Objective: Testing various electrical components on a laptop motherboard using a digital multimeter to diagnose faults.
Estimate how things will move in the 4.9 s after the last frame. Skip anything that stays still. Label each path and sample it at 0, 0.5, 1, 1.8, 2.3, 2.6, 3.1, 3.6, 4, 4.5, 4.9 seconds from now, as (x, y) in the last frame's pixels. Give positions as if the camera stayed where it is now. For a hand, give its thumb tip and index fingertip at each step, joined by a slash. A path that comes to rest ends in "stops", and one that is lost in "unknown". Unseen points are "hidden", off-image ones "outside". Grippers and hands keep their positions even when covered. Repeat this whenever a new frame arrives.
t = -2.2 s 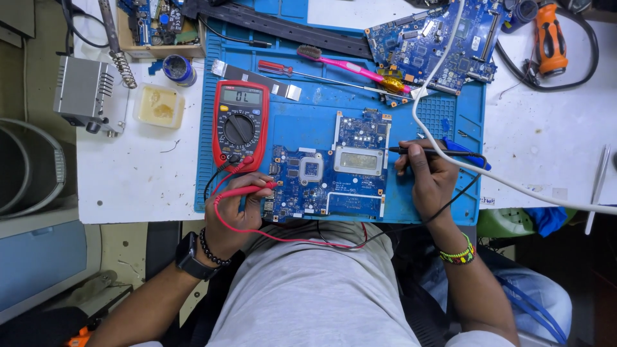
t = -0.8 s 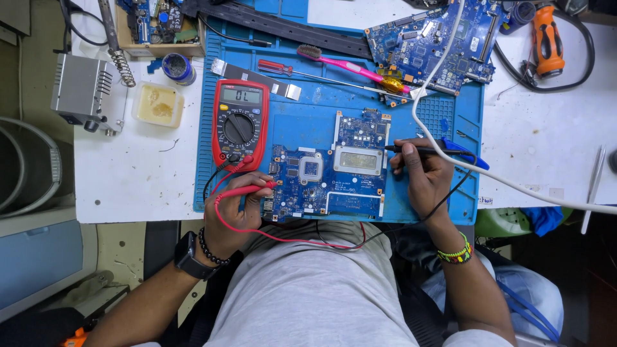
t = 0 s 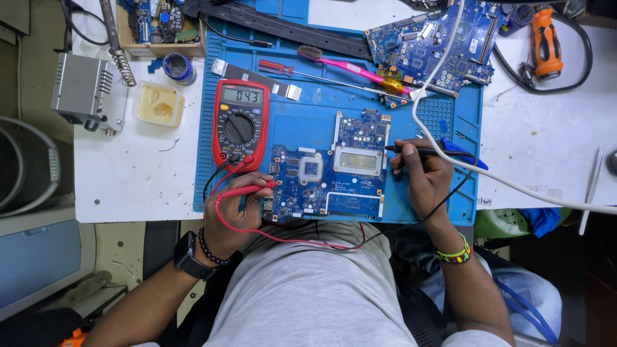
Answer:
black multimeter probe: (418, 149) (418, 149) (418, 150) (401, 159) (395, 166) stops
right hand: (411, 143)/(397, 143) (410, 143)/(396, 141) (409, 143)/(396, 141) (388, 154)/(380, 147) (388, 157)/(392, 156) stops

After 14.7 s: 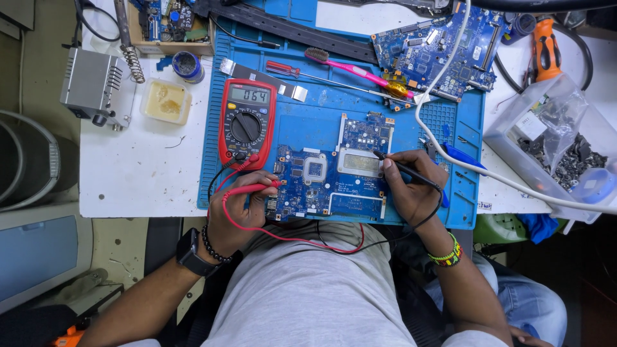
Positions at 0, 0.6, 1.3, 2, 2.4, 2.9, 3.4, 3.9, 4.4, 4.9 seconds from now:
black multimeter probe: (398, 166) (398, 166) (398, 166) (406, 161) (419, 147) (414, 147) stops
right hand: (394, 156)/(394, 157) (393, 155)/(393, 156) (392, 157)/(392, 156) (397, 153)/(396, 149) (413, 142)/(400, 146) (409, 141)/(396, 142) stops

